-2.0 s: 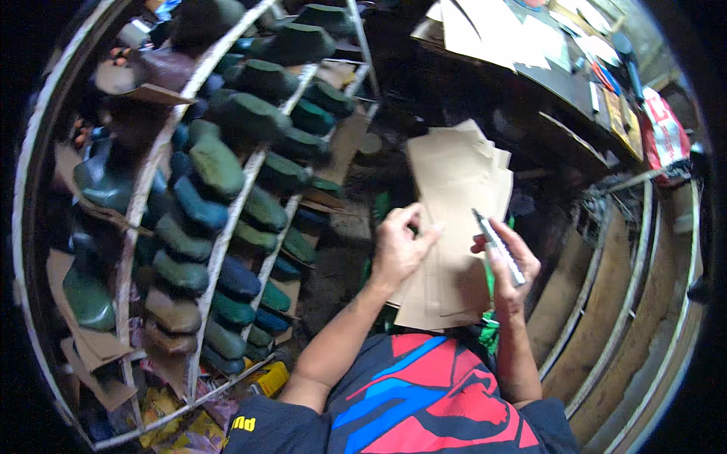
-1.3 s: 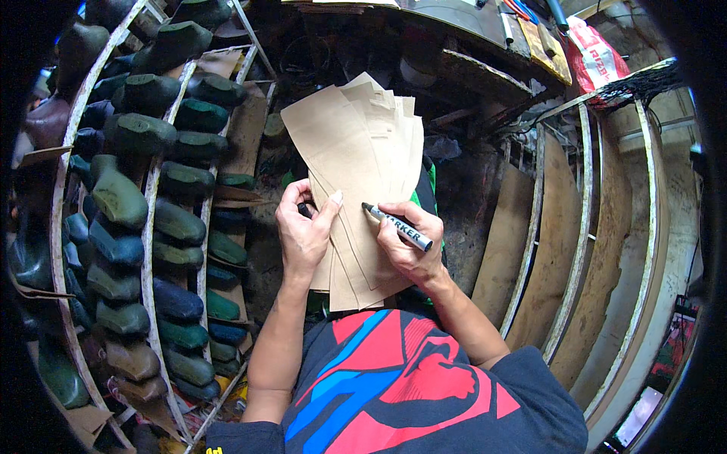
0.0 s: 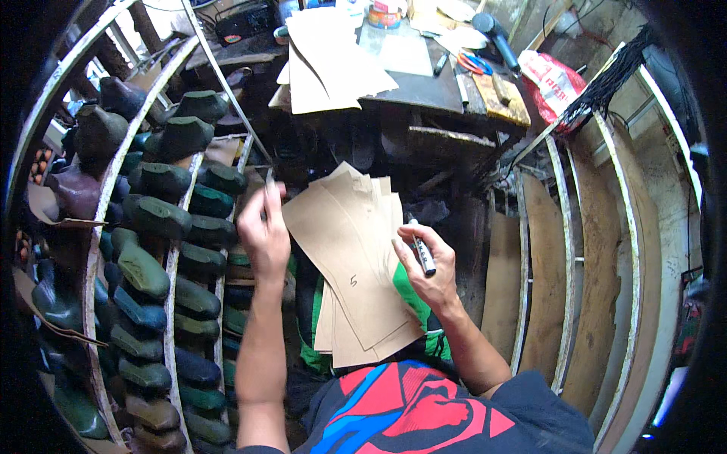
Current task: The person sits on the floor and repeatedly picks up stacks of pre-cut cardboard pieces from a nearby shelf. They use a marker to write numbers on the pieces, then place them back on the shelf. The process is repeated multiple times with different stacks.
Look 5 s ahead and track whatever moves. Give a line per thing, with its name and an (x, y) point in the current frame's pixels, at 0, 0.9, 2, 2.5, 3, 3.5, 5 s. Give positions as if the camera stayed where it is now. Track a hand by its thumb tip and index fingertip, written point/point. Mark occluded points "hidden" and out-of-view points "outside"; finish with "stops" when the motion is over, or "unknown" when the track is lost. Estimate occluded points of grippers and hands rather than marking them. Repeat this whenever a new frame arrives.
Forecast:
marker pen: (421, 247) (475, 246) (386, 306) (420, 281) (381, 285) (390, 290) (431, 275)
stack of cardboard pieces: (361, 267) (361, 267) (361, 267) (361, 267) (361, 267) (351, 245) (321, 273)
wrinkled cardboard piece: (335, 54) (311, 184) (344, 270) (305, 276) (283, 279) (307, 254) hidden
smooth cardboard piece marked 5: (346, 261) (346, 261) (346, 261) (346, 261) (346, 261) (336, 248) (361, 214)
left hand: (280, 188)/(277, 184) (291, 225)/(274, 200) (337, 286)/(330, 288) (292, 291)/(294, 281) (261, 296)/(263, 280) (331, 287)/(328, 274) (354, 284)/(357, 283)
right hand: (397, 244)/(402, 230) (495, 236)/(464, 217) (369, 303)/(372, 298) (399, 266)/(393, 255) (360, 310)/(371, 268) (363, 318)/(375, 271) (400, 277)/(414, 249)

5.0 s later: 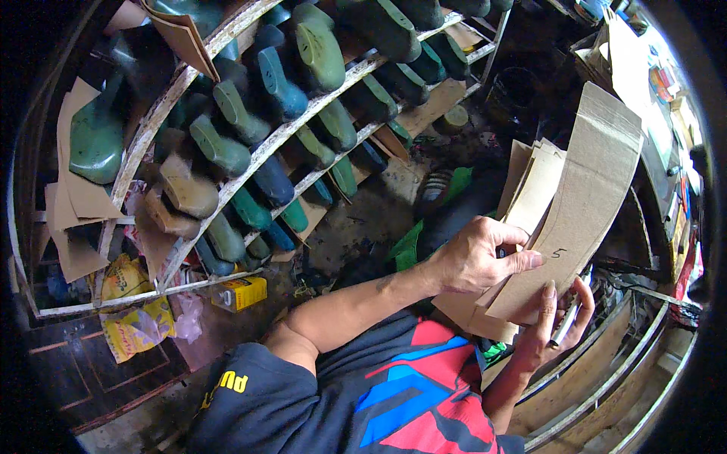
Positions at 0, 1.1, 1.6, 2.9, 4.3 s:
marker pen: (570, 311) (567, 308) (570, 321) (564, 320) (540, 287)
stack of cardboard pieces: (517, 221) (517, 221) (517, 221) (528, 241) (522, 238)
smooth cardboard piece marked 5: (574, 210) (557, 207) (471, 87) hidden hidden
left hand: (538, 262)/(531, 260) (524, 256)/(507, 262) (456, 119)/(453, 138) (506, 237)/(502, 208) (509, 233)/(505, 211)
right hand: (553, 288)/(578, 279) (549, 295)/(569, 280) (563, 303)/(576, 287) (562, 311)/(575, 287) (541, 279)/(541, 257)

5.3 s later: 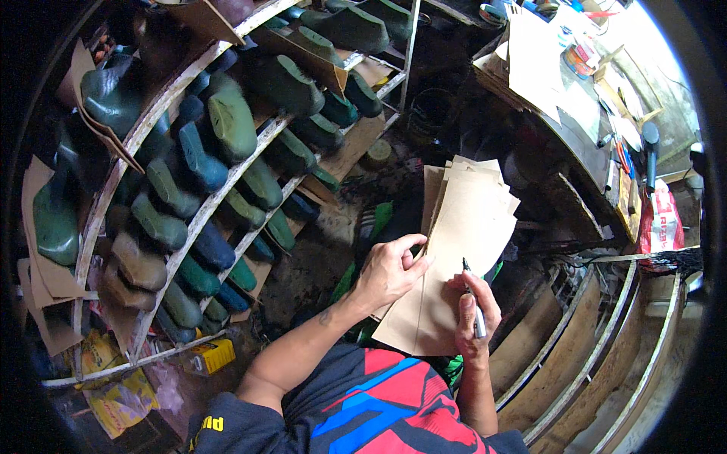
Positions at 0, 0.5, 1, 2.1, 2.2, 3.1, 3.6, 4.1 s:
marker pen: (474, 300) (467, 268) (474, 298) (482, 300) (481, 300) (487, 302) (472, 307) (462, 307)
stack of cardboard pieces: (454, 255) (457, 237) (457, 237) (453, 258) stops
cardboard piece marked 6: (458, 259) (464, 238) (464, 238) (457, 260) (457, 260) (453, 253) (447, 263) (440, 263)
left hand: (430, 260)/(422, 241) (456, 397)/(501, 365) outside (448, 262)/(428, 240) (448, 261)/(429, 240) (435, 247)/(418, 242) (430, 251)/(415, 246) (427, 251)/(412, 246)
right hand: (464, 295)/(465, 275) (467, 295)/(466, 275) (465, 293)/(467, 273) (480, 295)/(477, 272) (480, 295)/(476, 273) (488, 297)/(485, 271) (461, 293)/(463, 287) (452, 292)/(453, 290)

